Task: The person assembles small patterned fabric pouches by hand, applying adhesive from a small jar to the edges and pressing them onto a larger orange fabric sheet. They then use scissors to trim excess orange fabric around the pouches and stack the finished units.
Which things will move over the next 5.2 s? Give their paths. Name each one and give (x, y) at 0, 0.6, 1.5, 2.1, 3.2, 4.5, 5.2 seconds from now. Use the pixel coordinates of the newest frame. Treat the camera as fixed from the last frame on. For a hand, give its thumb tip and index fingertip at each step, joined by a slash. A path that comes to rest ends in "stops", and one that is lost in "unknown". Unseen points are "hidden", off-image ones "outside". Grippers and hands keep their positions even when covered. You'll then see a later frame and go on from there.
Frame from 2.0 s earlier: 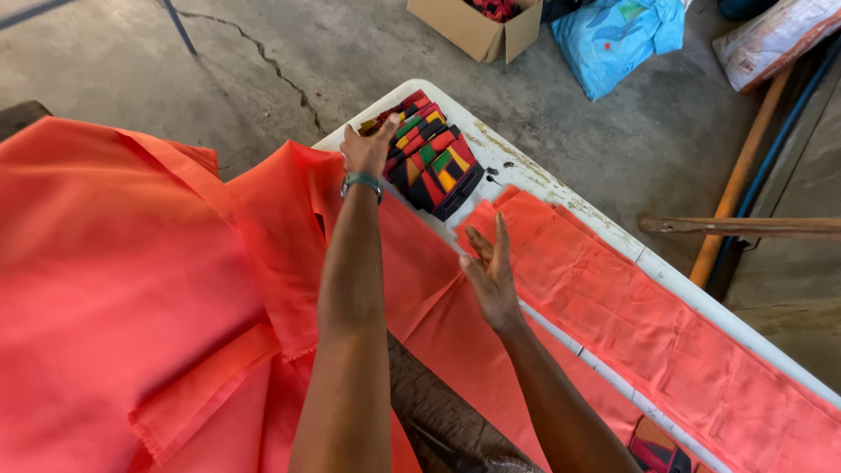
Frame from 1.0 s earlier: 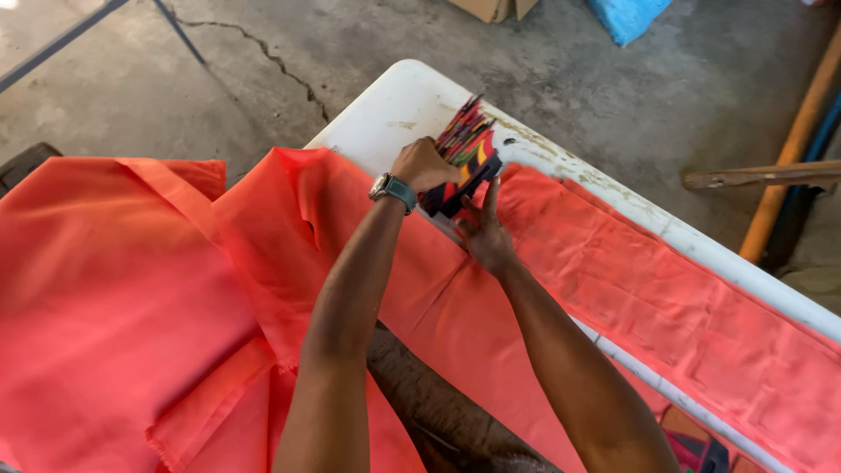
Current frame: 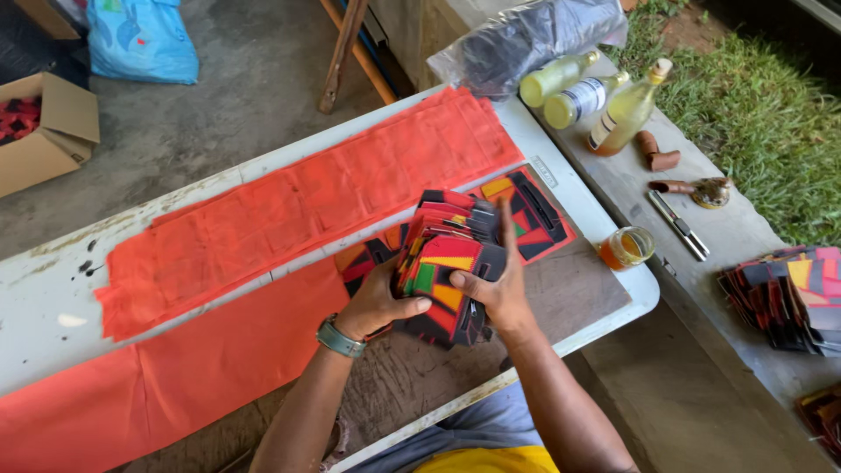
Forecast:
stack of patchwork pouch panels: (447, 267) (478, 296) (556, 172) (551, 162) stops
single patchwork pouch panel: hidden hidden hidden (564, 166) (582, 308) (575, 309) (570, 308)
left hand: (426, 301)/(426, 253) (472, 279)/(487, 253) (550, 182)/(562, 125) (548, 185)/(546, 161) (574, 332)/(579, 296) (578, 342)/(583, 293) (577, 342)/(580, 294)
right hand: (450, 276)/(506, 195) (511, 332)/(528, 294) (606, 327)/(662, 301) (596, 331)/(625, 303) (599, 341)/(625, 297) (621, 330)/(601, 329) (603, 348)/(607, 341)

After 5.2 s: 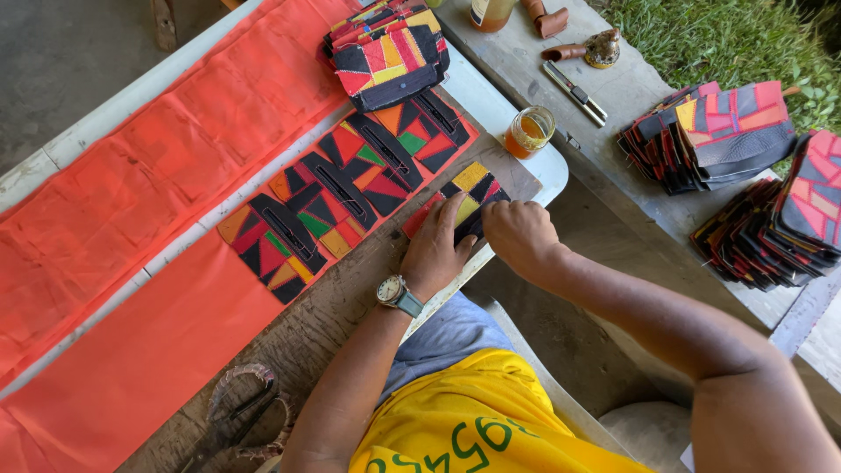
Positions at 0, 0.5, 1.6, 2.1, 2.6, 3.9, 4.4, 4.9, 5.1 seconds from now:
single patchwork pouch panel: (459, 208) (459, 210) (466, 211) (486, 198) stops
left hand: (475, 238)/(460, 190) (473, 239)/(458, 191) (465, 231)/(442, 192) (484, 222)/(478, 186) (471, 213)/(475, 180) stops
right hand: (501, 231)/(503, 223) (558, 297)/(558, 294) (581, 155)/(553, 127) (585, 151)/(551, 122) (555, 244)/(535, 192) (568, 236)/(561, 158) (542, 250)/(534, 191) (527, 260)/(513, 216) (542, 171)/(549, 127)

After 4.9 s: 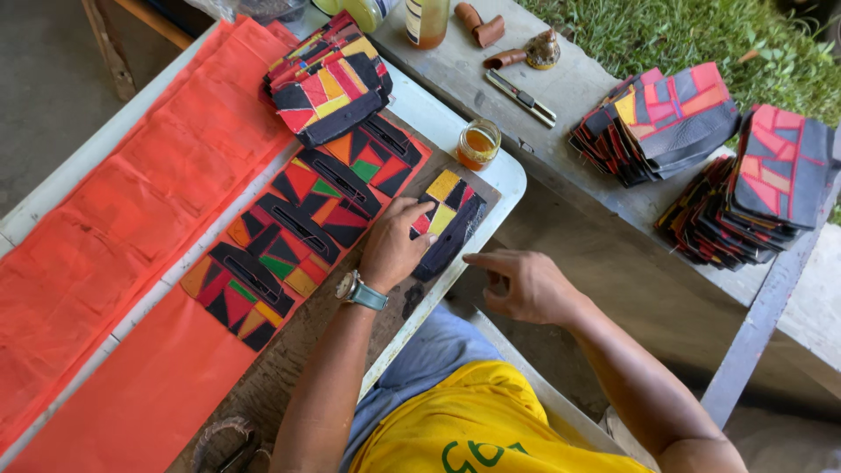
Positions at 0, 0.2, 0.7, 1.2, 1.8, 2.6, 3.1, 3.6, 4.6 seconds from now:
single patchwork pouch panel: (442, 221) (443, 218) (446, 216) (441, 216) (442, 220) (415, 223) (413, 231) (421, 200) (424, 200)
left hand: (434, 237)/(429, 203) (434, 235)/(428, 203) (435, 244)/(432, 201) (432, 241)/(429, 200) (432, 245)/(431, 205) (407, 237)/(402, 219) (423, 264)/(425, 242) (423, 231)/(435, 210) (428, 232)/(440, 209)
right hand: (490, 283)/(471, 240) (490, 194)/(490, 151) (483, 173)/(477, 132) (493, 300)/(483, 215) (477, 325)/(453, 258) (488, 196)/(487, 160) (495, 182)/(490, 146) (499, 262)/(481, 214) (504, 270)/(481, 203)

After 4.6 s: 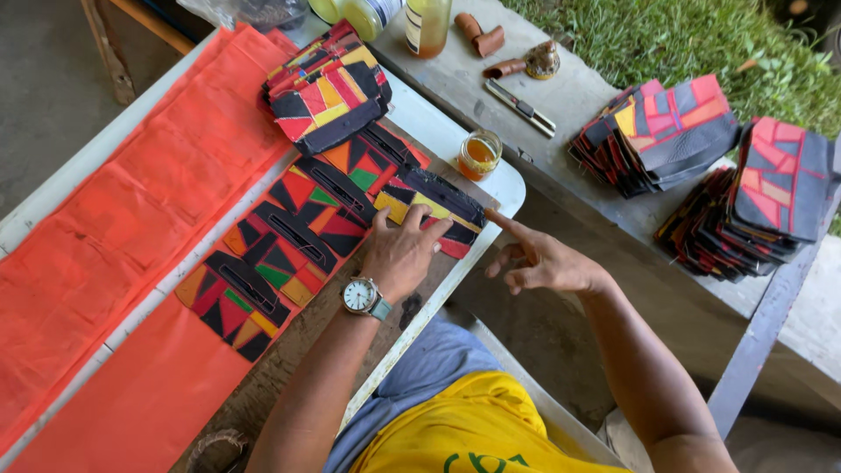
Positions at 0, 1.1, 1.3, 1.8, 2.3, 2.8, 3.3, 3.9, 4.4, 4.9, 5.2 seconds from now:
single patchwork pouch panel: (431, 213) (436, 214) (424, 221) (437, 237) (439, 236) (439, 239) (441, 242) (435, 237) (437, 235) stops
left hand: (436, 245)/(447, 221) (435, 244)/(448, 222) (456, 246)/(443, 237) (438, 257)/(436, 225) (428, 261)/(433, 223) (427, 262)/(433, 223) (428, 266)/(433, 228) (428, 262)/(430, 219) (429, 263)/(430, 218) (436, 242)/(411, 192) (441, 234)/(420, 203)
right hand: (512, 284)/(488, 216) (492, 287)/(476, 236) (509, 220)/(503, 171) (514, 184)/(484, 149) (522, 292)/(495, 206) (492, 300)/(474, 225) (496, 197)/(490, 167) (500, 283)/(476, 205) (473, 324)/(457, 253) (461, 350)/(435, 292) (495, 213)/(496, 169)

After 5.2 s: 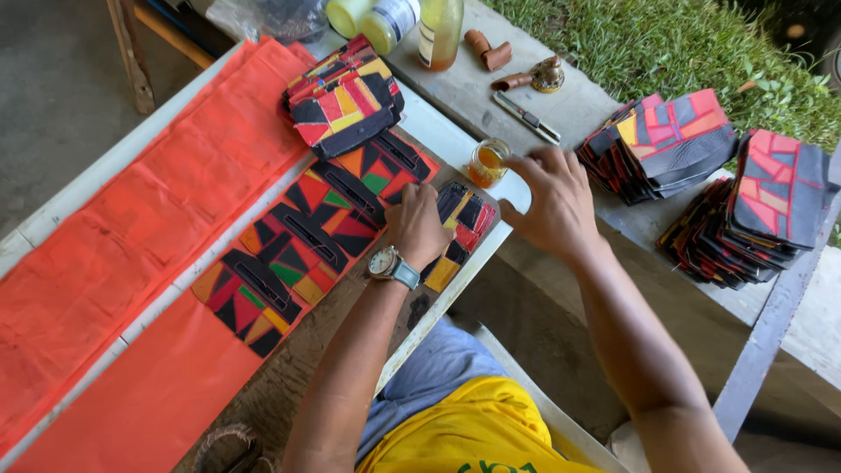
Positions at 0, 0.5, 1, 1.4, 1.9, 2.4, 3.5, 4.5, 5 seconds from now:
single patchwork pouch panel: (455, 234) (442, 227) (436, 217) (437, 220) (438, 220) (402, 237) (189, 368) (190, 371) (194, 363)
left hand: (452, 230)/(432, 200) (441, 221)/(435, 207) (423, 218)/(406, 207) (424, 220)/(408, 209) (424, 221)/(406, 210) (390, 230)/(382, 208) (149, 382)/(105, 365) (161, 372)/(122, 373) (216, 407)/(119, 393)
right hand: (506, 208)/(508, 166) (497, 189)/(493, 140) (498, 302)/(485, 216) (495, 305)/(474, 238) (481, 307)/(460, 255) (446, 271)/(430, 235) (285, 258)/(287, 207) (240, 327)/(223, 258) (241, 363)/(211, 278)

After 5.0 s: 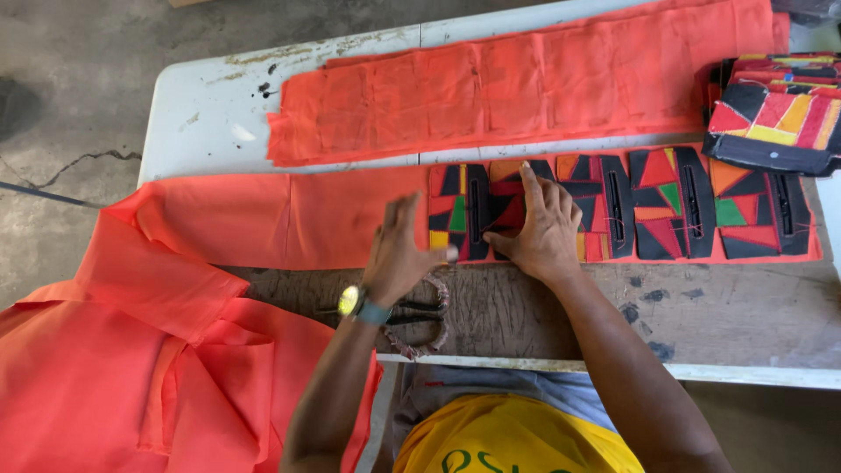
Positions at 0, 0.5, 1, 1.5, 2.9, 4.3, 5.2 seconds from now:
left hand: (455, 255)/(413, 190) (421, 340)/(410, 282) (407, 320)/(396, 288) (399, 317)/(391, 288) (445, 234)/(455, 196) (357, 187)/(371, 175) (348, 189)/(354, 172)
right hand: (487, 239)/(530, 160) (468, 191)/(453, 164) (408, 218)/(390, 205) (384, 178)/(366, 185) (470, 114)/(444, 125) (417, 211)/(400, 206) (404, 115)/(381, 134)

